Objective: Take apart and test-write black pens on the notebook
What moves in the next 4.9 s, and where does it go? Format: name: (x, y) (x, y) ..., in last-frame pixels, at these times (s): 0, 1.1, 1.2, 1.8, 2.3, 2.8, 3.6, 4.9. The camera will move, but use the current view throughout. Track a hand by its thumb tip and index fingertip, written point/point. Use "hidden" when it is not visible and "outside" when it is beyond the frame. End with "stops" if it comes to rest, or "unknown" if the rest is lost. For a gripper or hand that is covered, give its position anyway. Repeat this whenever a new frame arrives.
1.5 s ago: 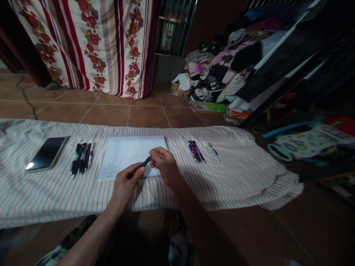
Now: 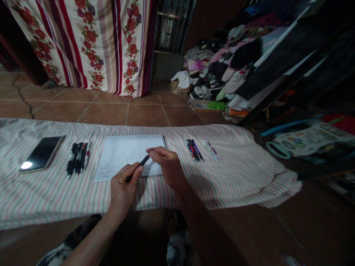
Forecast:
left hand: (143, 168)/(144, 165) (146, 170)/(148, 164) (146, 171)/(149, 165) (146, 170)/(147, 161) (146, 170)/(147, 165) (145, 170)/(146, 165) (145, 171)/(145, 168) (146, 169)/(149, 172)
right hand: (150, 152)/(147, 151) (154, 151)/(149, 151) (155, 151)/(149, 151) (152, 152)/(151, 155) (151, 155)/(154, 159) (150, 153)/(152, 161) (149, 154)/(146, 156) (152, 156)/(146, 153)

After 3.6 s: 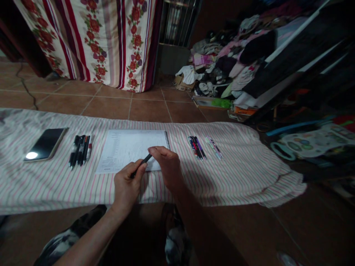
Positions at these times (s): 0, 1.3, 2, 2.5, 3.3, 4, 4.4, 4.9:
left hand: (146, 166)/(147, 163) (148, 164)/(151, 167) (147, 166)/(149, 168) (149, 164)/(152, 171) (143, 165)/(142, 160) (144, 166)/(145, 165) (147, 167)/(148, 172) (146, 166)/(149, 172)
right hand: (151, 149)/(148, 151) (154, 152)/(148, 148) (153, 153)/(148, 150) (154, 151)/(147, 151) (149, 150)/(145, 154) (151, 151)/(146, 150) (151, 151)/(148, 160) (152, 152)/(147, 152)

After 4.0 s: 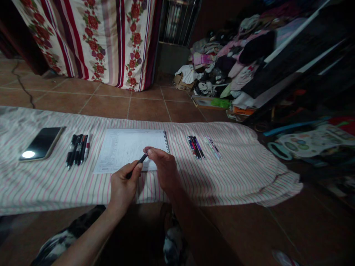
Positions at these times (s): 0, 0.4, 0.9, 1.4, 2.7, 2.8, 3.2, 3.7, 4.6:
left hand: (143, 167)/(144, 165) (146, 167)/(147, 172) (145, 166)/(148, 172) (142, 165)/(143, 169) (145, 164)/(149, 169) (145, 164)/(148, 170) (141, 165)/(141, 161) (147, 167)/(146, 156) (149, 168)/(148, 163)
right hand: (150, 151)/(145, 150) (150, 151)/(147, 160) (151, 152)/(146, 152) (149, 150)/(145, 156) (150, 151)/(143, 151) (150, 152)/(143, 151) (148, 150)/(142, 152) (157, 146)/(151, 147) (155, 146)/(151, 146)

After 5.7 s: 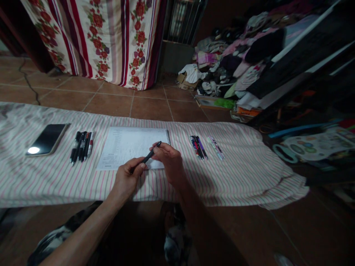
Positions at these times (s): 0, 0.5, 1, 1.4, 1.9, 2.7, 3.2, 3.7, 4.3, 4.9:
left hand: (146, 165)/(148, 161) (144, 164)/(148, 162) (148, 164)/(151, 161) (148, 162)/(150, 159) (146, 162)/(147, 160) (149, 160)/(149, 156) (148, 161)/(146, 154) (148, 162)/(149, 157) (147, 163)/(146, 155) (148, 163)/(148, 161)
right hand: (155, 148)/(153, 146) (152, 150)/(151, 148) (154, 149)/(151, 146) (152, 149)/(150, 147) (150, 149)/(156, 154) (149, 149)/(153, 157) (148, 153)/(147, 153) (148, 150)/(151, 159) (147, 153)/(147, 159) (158, 146)/(151, 143)

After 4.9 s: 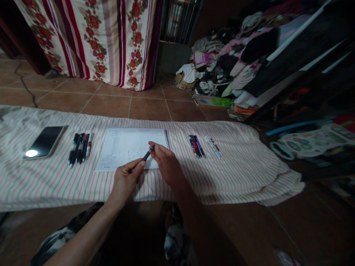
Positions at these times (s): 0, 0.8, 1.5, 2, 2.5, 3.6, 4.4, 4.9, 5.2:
left hand: (146, 163)/(146, 161) (146, 165)/(146, 160) (147, 164)/(149, 168) (148, 161)/(149, 164) (148, 163)/(152, 168) (147, 162)/(151, 170) (149, 161)/(152, 169) (143, 165)/(143, 161) (147, 163)/(149, 170)
right hand: (155, 146)/(148, 143) (156, 148)/(155, 157) (154, 149)/(150, 149) (154, 148)/(149, 152) (155, 150)/(152, 148) (153, 150)/(149, 151) (157, 148)/(152, 146) (152, 149)/(150, 153) (157, 146)/(151, 153)

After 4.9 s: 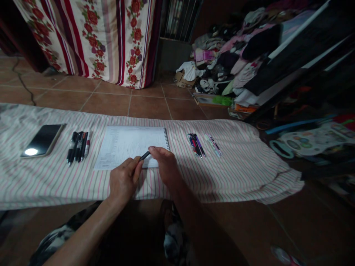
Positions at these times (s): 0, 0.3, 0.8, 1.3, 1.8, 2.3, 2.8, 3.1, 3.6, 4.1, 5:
left hand: (142, 163)/(142, 159) (147, 161)/(148, 169) (146, 162)/(148, 170) (147, 159)/(150, 167) (144, 163)/(146, 163) (147, 160)/(150, 167) (144, 163)/(144, 159) (147, 160)/(149, 166) (146, 162)/(147, 168) (148, 159)/(151, 167) (149, 161)/(151, 169)

